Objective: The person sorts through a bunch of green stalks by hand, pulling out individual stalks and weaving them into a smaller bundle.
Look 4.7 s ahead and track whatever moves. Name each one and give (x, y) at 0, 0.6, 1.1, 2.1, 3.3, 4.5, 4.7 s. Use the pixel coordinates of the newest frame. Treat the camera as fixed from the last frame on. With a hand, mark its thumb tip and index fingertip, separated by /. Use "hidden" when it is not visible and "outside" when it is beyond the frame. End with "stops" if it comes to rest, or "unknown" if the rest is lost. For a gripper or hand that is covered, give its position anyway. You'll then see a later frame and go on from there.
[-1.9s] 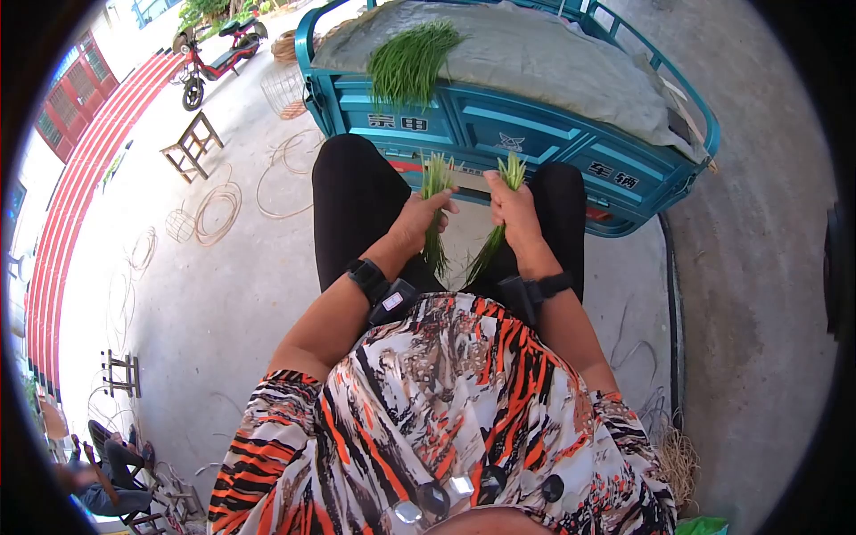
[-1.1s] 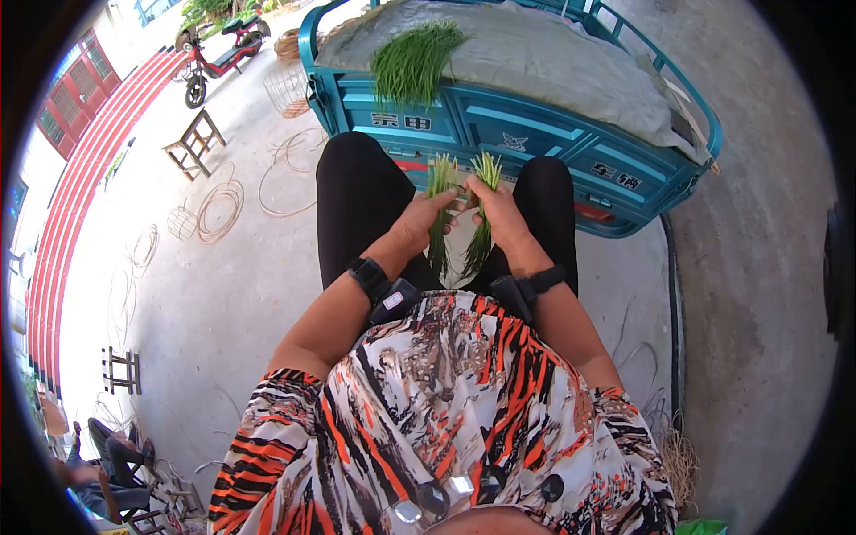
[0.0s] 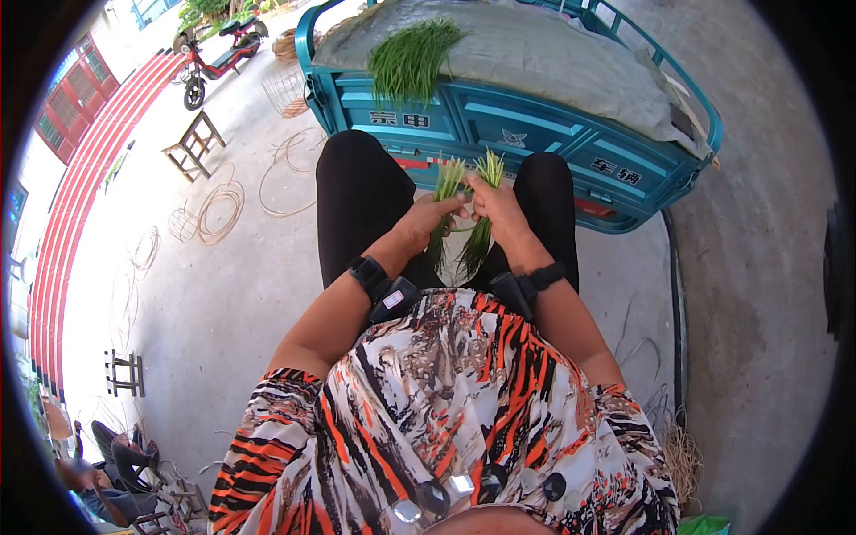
right hand: (473, 175)/(468, 185) (492, 168)/(483, 177) (501, 168)/(493, 176) (470, 185)/(476, 197) (470, 185)/(462, 192) (469, 187)/(465, 199) (469, 187)/(465, 199)

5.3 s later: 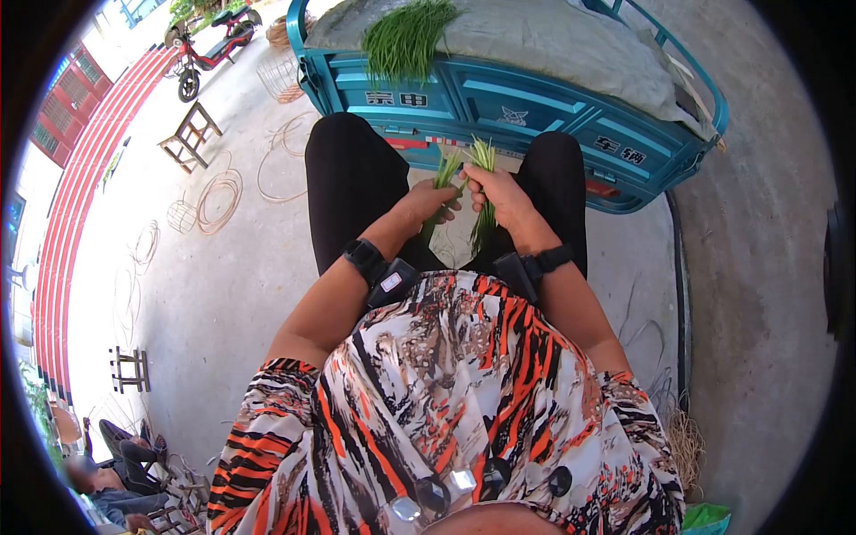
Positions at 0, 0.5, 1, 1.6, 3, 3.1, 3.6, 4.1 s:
right hand: (470, 167)/(465, 179) (468, 167)/(465, 179) (478, 161)/(471, 173) (496, 144)/(489, 158) (470, 162)/(466, 176) stops

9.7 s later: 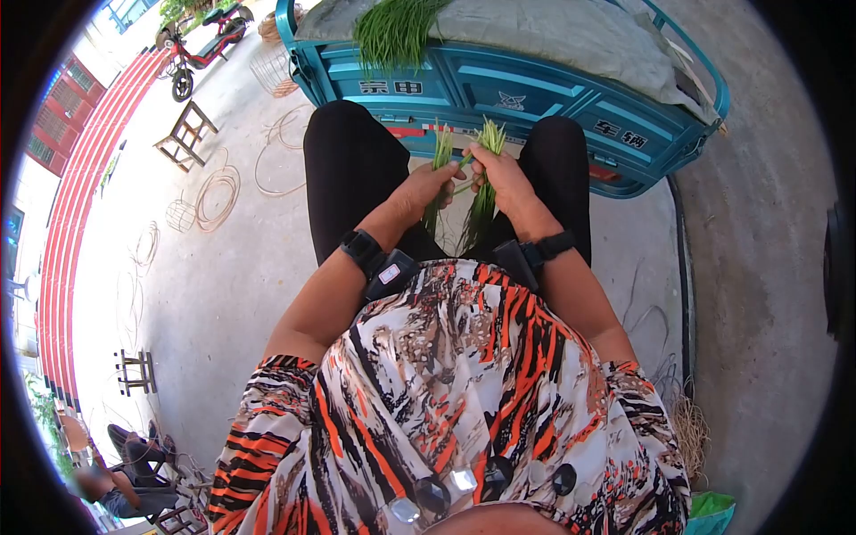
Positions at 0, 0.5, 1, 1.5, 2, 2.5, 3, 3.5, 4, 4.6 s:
thick bundle of green stalks: (487, 181) (489, 181) (490, 182) (490, 183) (489, 184) (488, 186) (487, 187) (487, 187) (488, 182) (503, 169)
left hand: (456, 163)/(462, 179) (457, 167)/(461, 184) (459, 172)/(460, 189) (460, 176)/(461, 193) (463, 183)/(461, 197) (464, 186)/(460, 199) (464, 187)/(459, 201) (465, 190)/(460, 202) (463, 177)/(463, 189) (449, 158)/(460, 170)

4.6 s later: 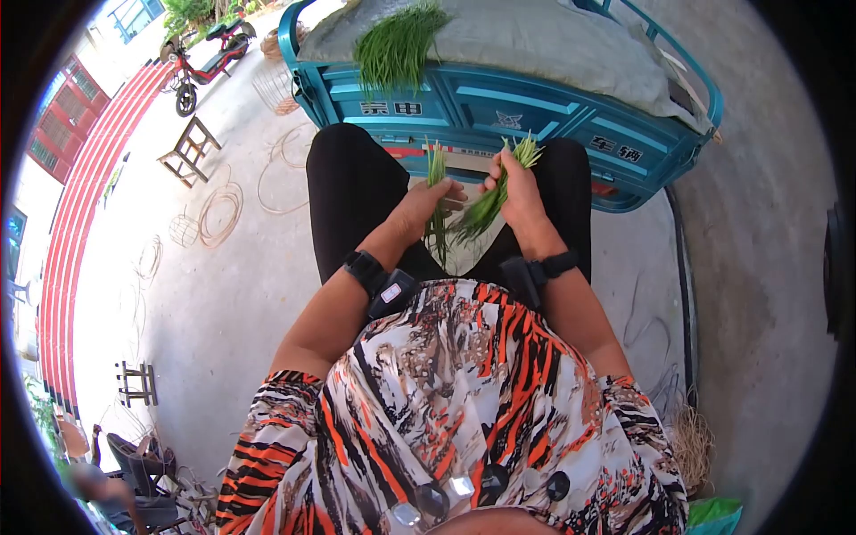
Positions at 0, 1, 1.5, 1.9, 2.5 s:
thick bundle of green stalks: (500, 189) (484, 199) (498, 190) (480, 200) (486, 196)
left hand: (448, 179)/(458, 191) (462, 184)/(470, 200) (446, 178)/(459, 191) (465, 198)/(467, 210) (448, 176)/(458, 187)
right hand: (504, 149)/(496, 161) (468, 166)/(464, 180) (498, 147)/(489, 159) (460, 171)/(469, 186) (469, 165)/(469, 180)

